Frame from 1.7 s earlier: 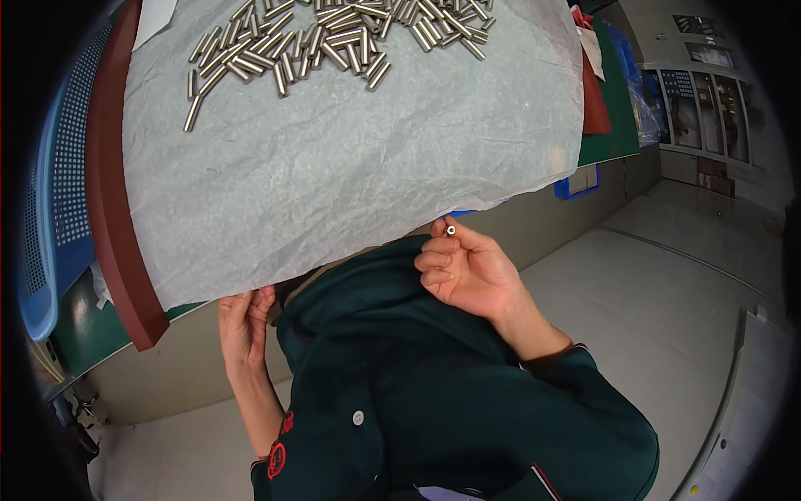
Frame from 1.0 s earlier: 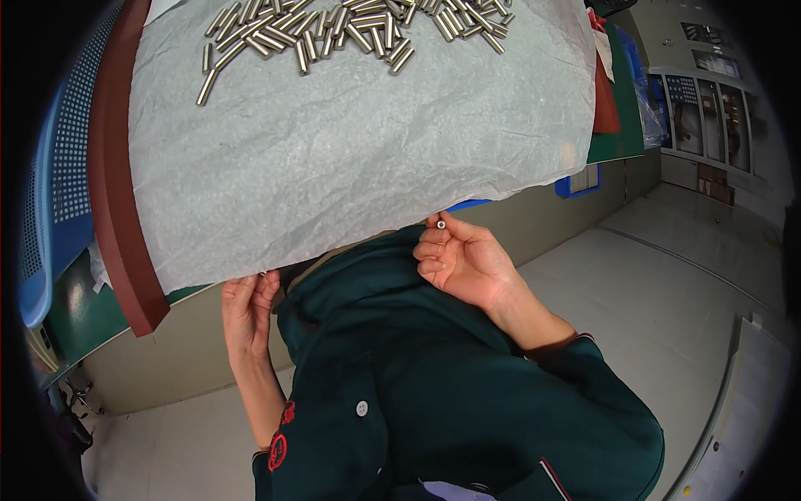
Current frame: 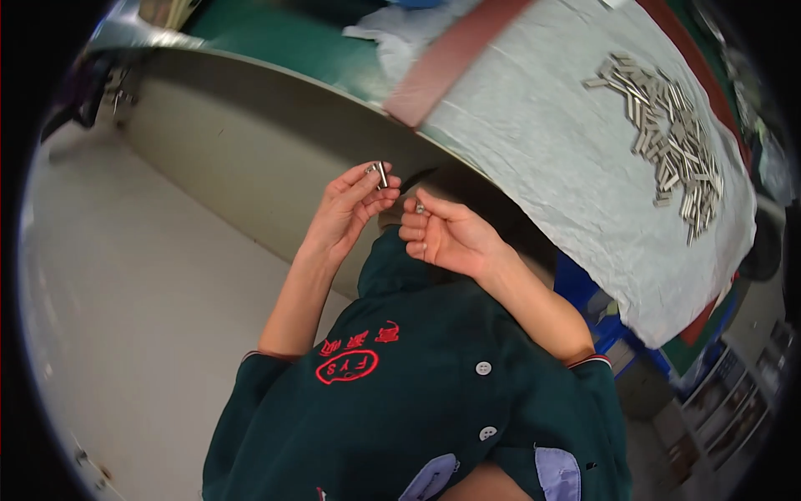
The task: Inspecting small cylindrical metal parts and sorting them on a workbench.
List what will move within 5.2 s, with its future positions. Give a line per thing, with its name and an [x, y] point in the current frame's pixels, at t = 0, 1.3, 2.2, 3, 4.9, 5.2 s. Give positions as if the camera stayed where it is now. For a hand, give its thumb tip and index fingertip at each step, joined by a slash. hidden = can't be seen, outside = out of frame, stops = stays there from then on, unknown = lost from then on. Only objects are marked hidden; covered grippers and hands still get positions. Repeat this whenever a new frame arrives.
bunch of small steel cylinders: [379, 175] [365, 178] [375, 203] [408, 206] [414, 212] [413, 210]
left hand: [370, 173]/[383, 166] [358, 177]/[373, 171] [374, 208]/[383, 198] [409, 212]/[413, 206] [408, 218]/[422, 215] [409, 216]/[423, 211]
right hand: [423, 189]/[412, 207] [418, 182]/[407, 192] [406, 216]/[404, 204] [410, 225]/[422, 213] [407, 228]/[436, 218] [410, 221]/[436, 215]

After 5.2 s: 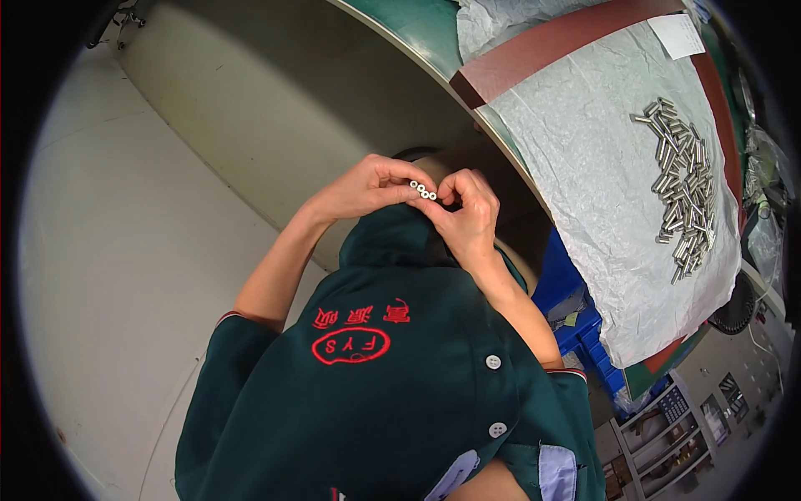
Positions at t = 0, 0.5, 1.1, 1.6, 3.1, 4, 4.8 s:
small steel cylinder: [432, 197] [438, 193] [439, 194] [437, 192] [457, 211] [491, 249] hidden
bunch of small steel cylinders: [419, 189] [426, 184] [425, 189] [422, 188] [447, 205] [484, 240] hidden
left hand: [413, 194]/[429, 192] [416, 192]/[431, 188] [416, 194]/[434, 187] [412, 196]/[433, 188] [450, 207]/[457, 206] [486, 259]/[495, 249] unknown
right hand: [412, 199]/[443, 199] [413, 197]/[440, 197] [414, 197]/[445, 198] [415, 195]/[445, 197] [457, 206]/[458, 207] [495, 248]/[498, 242] [609, 360]/[617, 366]

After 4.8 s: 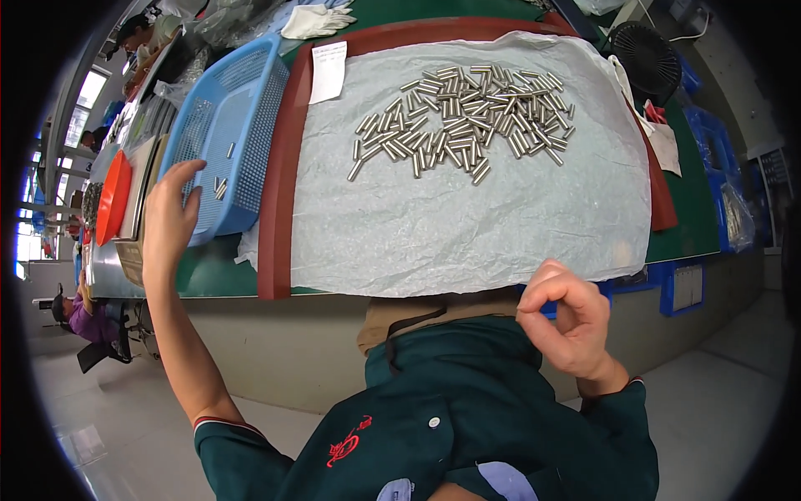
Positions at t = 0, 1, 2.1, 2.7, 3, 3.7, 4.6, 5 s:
white cloth: [622, 80] [622, 80] [622, 80] [622, 80] [626, 77] [544, 203] [448, 233] [451, 231]
left hand: [184, 193]/[195, 166] [429, 198]/[463, 175] [337, 195]/[343, 164] [445, 168]/[455, 142] [547, 181]/[553, 163] [547, 216]/[565, 228] [403, 236]/[401, 219] [408, 217]/[406, 195]
right hand: [518, 312]/[519, 310] [490, 166]/[465, 158] [563, 140]/[561, 130] [648, 123]/[648, 119] [619, 81]/[619, 76] [540, 238]/[544, 193] [509, 248]/[494, 235] [510, 181]/[516, 178]

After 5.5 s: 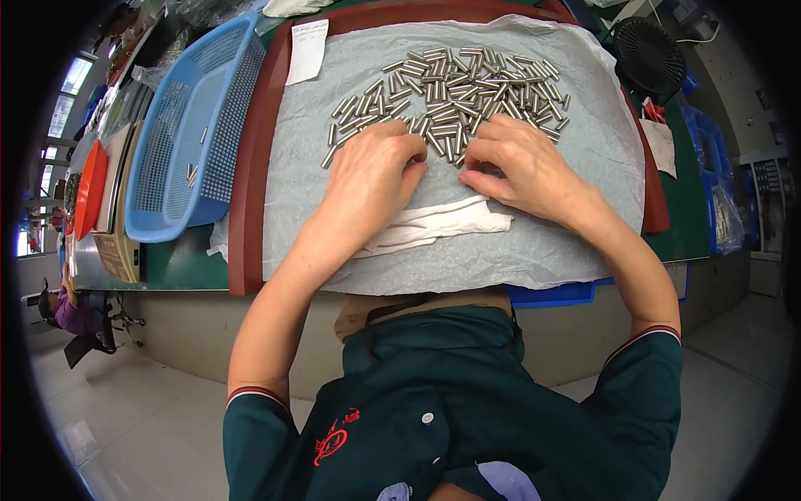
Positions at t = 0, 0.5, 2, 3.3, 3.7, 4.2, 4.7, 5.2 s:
pair of small steel cylinders: hidden hidden hidden [322, 311] [238, 338] [159, 181] [221, 117] [184, 158]
pair of small steel cylinders: hidden hidden hidden [354, 360] [411, 251] [504, 102] [507, 106] [508, 111]
left hand: [416, 168]/[411, 160] [427, 150]/[433, 143] [440, 173]/[438, 167] [317, 317]/[312, 303] [237, 338]/[221, 326] [155, 190]/[151, 182] [215, 129]/[221, 121] [181, 169]/[181, 167]
right hand: [466, 179]/[475, 164] [478, 191]/[488, 180] [480, 177]/[484, 176] [364, 353]/[342, 343] [414, 258]/[395, 248] [497, 119]/[489, 102] [504, 118]/[500, 104] [504, 122]/[500, 110]

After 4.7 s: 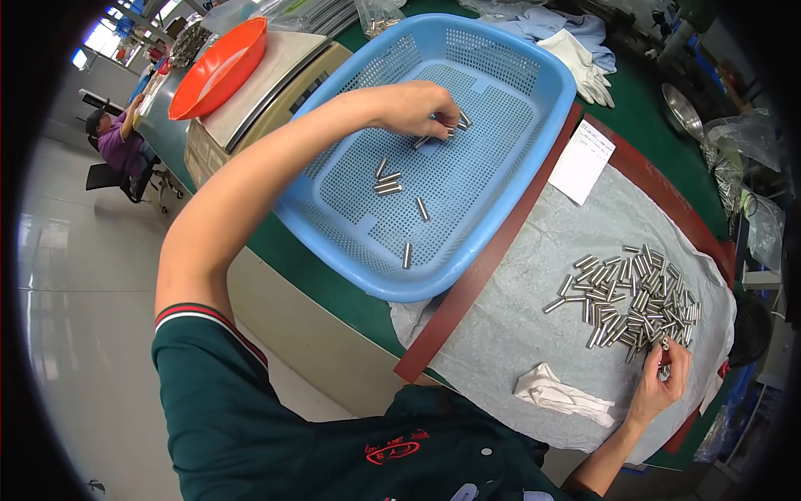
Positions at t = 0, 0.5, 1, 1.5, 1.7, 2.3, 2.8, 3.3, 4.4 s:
pair of small steel cylinders: [449, 133] [390, 150] [390, 166] [380, 159] [382, 177] [377, 182] [411, 218] [369, 318] [415, 403]
pair of small steel cylinders: [665, 344] [662, 348] [658, 345] [656, 345] [655, 344] [653, 344] [654, 346] [653, 348] [426, 404]
left hand: [438, 142]/[443, 134] [381, 161]/[378, 154] [384, 173]/[383, 166] [375, 166]/[373, 158] [372, 187]/[376, 182] [368, 186]/[361, 180] [400, 227]/[412, 216] [344, 323]/[356, 309] [411, 406]/[412, 400]
right hand: [656, 348]/[662, 341] [654, 351]/[660, 344] [651, 350]/[656, 342] [649, 350]/[654, 343] [648, 350]/[654, 342] [647, 350]/[652, 342] [647, 350]/[652, 342] [645, 351]/[652, 345] [424, 405]/[420, 400]

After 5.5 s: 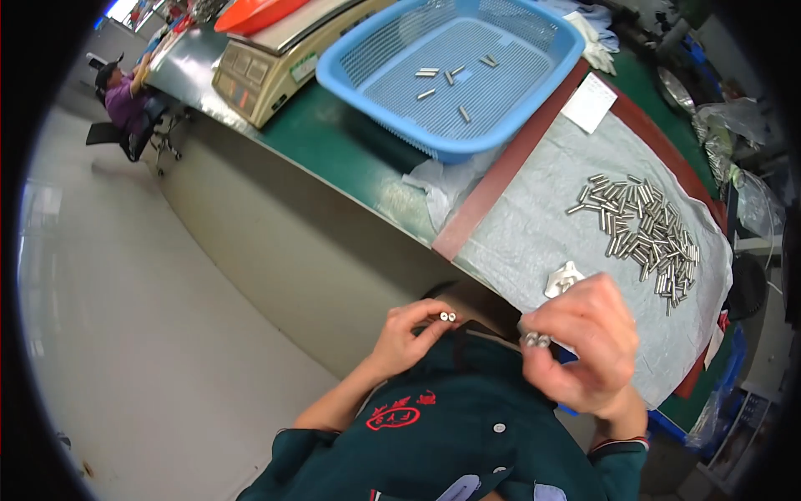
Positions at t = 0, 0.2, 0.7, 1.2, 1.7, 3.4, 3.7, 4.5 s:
pair of small steel cylinders: [447, 317] [464, 319] [350, 185] [364, 152] [374, 155] [380, 160] [381, 158] [349, 145]
pair of small steel cylinders: [537, 339] [536, 116] [504, 99] [485, 89] [478, 107] hidden hidden [667, 215]
left hand: [443, 323]/[448, 317] [458, 323]/[462, 314] [353, 184]/[356, 169] [370, 155]/[364, 141] [378, 159]/[372, 147] [382, 163]/[376, 154] [383, 160]/[377, 151] [355, 147]/[352, 137]
right hand: [527, 336]/[523, 320] [544, 128]/[546, 117] [468, 126]/[469, 118] [486, 95]/[486, 96] [479, 110]/[481, 115] [469, 86]/[469, 89] [465, 84]/[468, 85] [657, 221]/[655, 211]

